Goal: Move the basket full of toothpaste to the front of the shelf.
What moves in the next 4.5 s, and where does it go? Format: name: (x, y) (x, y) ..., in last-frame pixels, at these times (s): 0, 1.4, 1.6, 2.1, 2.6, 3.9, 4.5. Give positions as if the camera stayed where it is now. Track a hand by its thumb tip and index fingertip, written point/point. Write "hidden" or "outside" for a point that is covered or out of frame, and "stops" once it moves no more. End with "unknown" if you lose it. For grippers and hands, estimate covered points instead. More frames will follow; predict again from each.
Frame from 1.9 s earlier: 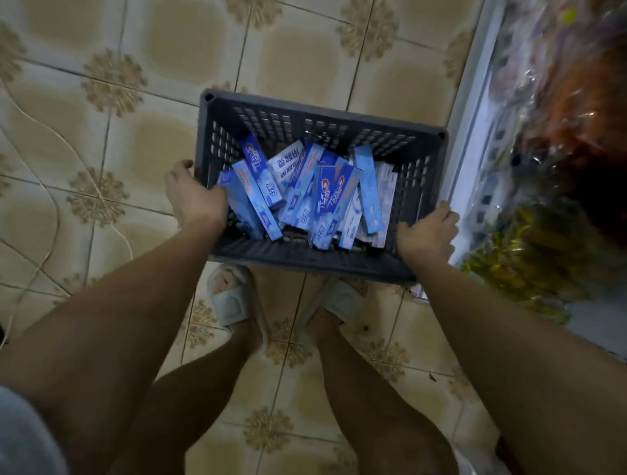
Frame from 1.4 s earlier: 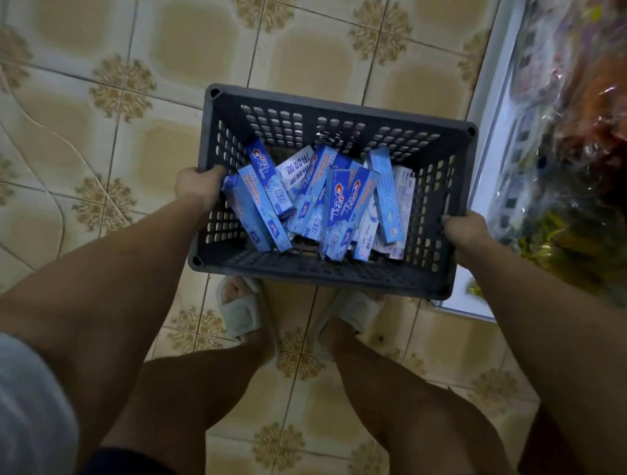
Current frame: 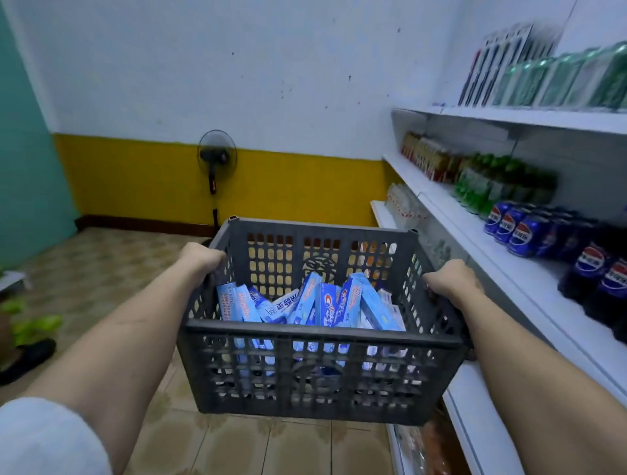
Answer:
dark gray plastic basket: (321, 321) (314, 221) (314, 215) (320, 197) (316, 194) (346, 233) (346, 265)
left hand: (221, 261)/(218, 264) (271, 188)/(267, 194) (275, 186)/(272, 190) (286, 173)/(285, 177) (289, 176)/(286, 181) (348, 221)/(345, 224) (346, 253)/(345, 255)
right hand: (425, 277)/(438, 285) (365, 207)/(370, 211) (360, 202)/(365, 205) (357, 186)/(360, 190) (348, 188)/(350, 190) (353, 244)/(348, 247) (346, 277)/(344, 281)

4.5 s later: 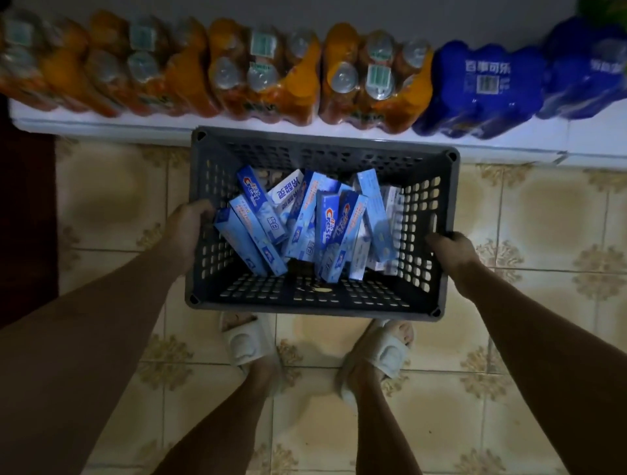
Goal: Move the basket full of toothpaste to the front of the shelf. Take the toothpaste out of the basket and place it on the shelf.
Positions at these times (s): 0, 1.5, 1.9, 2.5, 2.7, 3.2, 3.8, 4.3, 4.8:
blue Crest toothpaste box: (327, 231) (332, 231) (329, 222) (236, 135) hidden hidden hidden hidden hidden
blue Crest toothpaste box: (343, 237) (362, 238) (370, 237) (490, 194) hidden hidden hidden hidden hidden
left hand: (215, 214)/(215, 218) (335, 232)/(323, 230) (330, 226)/(317, 220) (229, 135)/(237, 132) unknown
right hand: (429, 237)/(430, 243) (361, 246)/(358, 241) (366, 236)/(360, 239) (400, 195)/(429, 185) unknown

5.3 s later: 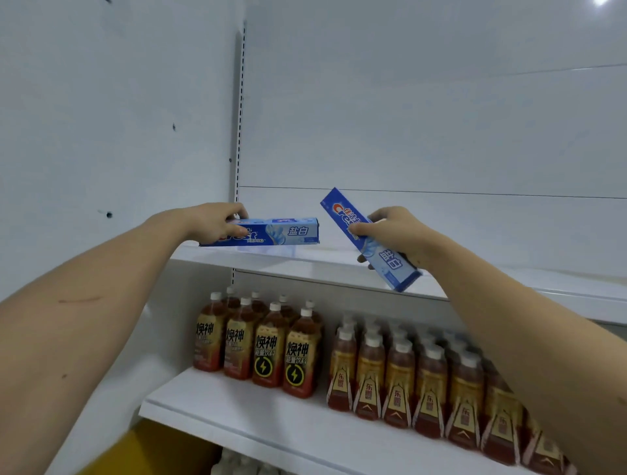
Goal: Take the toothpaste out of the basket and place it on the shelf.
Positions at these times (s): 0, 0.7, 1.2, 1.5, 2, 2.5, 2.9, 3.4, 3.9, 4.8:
blue Crest toothpaste box: (261, 232) (245, 233) (251, 235) stops
blue Crest toothpaste box: (370, 240) (320, 229) (328, 241) stops
left hand: (245, 229)/(244, 224) (239, 229)/(240, 226) (246, 235)/(250, 230) (251, 232)/(253, 224) (263, 213)/(260, 212) (263, 202)/(277, 215) (240, 274)/(268, 278) outside outside outside
right hand: (348, 229)/(361, 229) (314, 231)/(316, 221) (326, 243)/(324, 235) (325, 234)/(325, 222) (326, 218)/(334, 212) (349, 209)/(342, 212) (324, 299)/(311, 290) outside outside outside

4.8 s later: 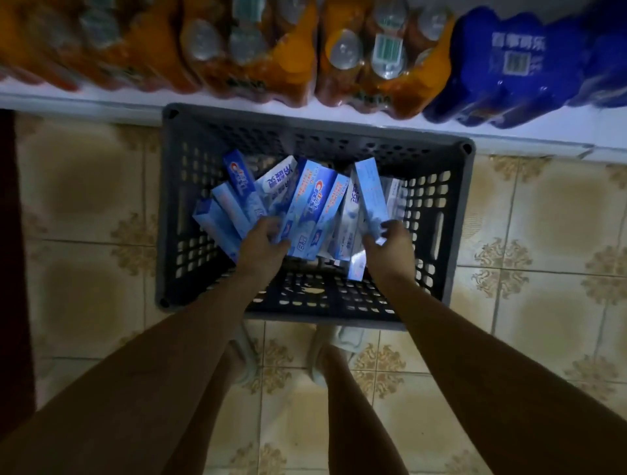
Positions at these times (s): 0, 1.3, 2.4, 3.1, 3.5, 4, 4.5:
blue Crest toothpaste box: (298, 206) (278, 194) hidden hidden hidden hidden hidden
blue Crest toothpaste box: (372, 201) (364, 214) hidden hidden hidden hidden hidden
left hand: (288, 243)/(283, 230) (285, 182)/(274, 177) unknown
right hand: (365, 233)/(378, 227) (380, 201)/(352, 211) unknown

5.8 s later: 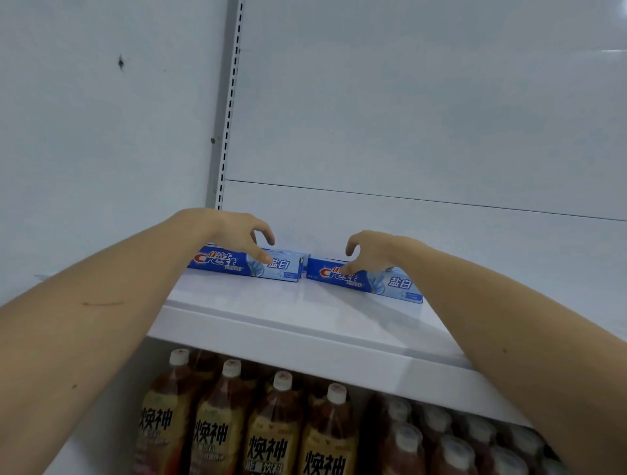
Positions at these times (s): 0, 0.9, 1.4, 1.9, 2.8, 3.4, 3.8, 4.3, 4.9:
blue Crest toothpaste box: (244, 262) (247, 300) stops
blue Crest toothpaste box: (365, 279) (384, 290) stops
left hand: (274, 258)/(274, 243) (412, 292)/(357, 267) unknown
right hand: (340, 269)/(349, 253) (506, 285)/(485, 283) unknown

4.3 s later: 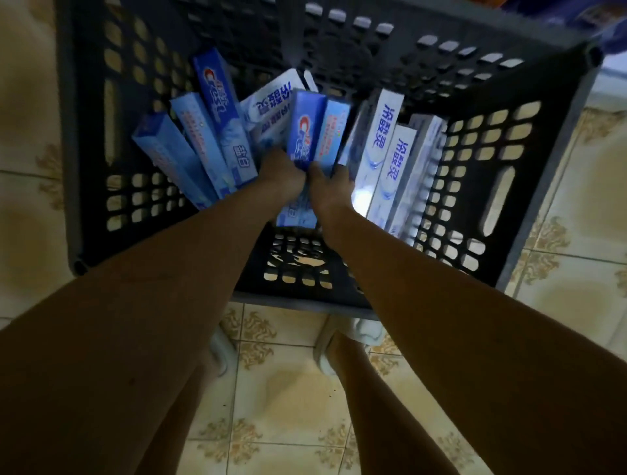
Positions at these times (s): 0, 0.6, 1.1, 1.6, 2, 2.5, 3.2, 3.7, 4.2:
blue Crest toothpaste box: (301, 157) (289, 173) (234, 180) hidden hidden hidden hidden hidden hidden
blue Crest toothpaste box: (326, 157) (358, 160) (492, 169) hidden hidden hidden hidden hidden hidden
left hand: (309, 173)/(301, 157) (304, 189)/(300, 166) (268, 200)/(260, 168) unknown
right hand: (309, 162)/(323, 171) (368, 129)/(351, 156) (408, 181)/(425, 199) unknown

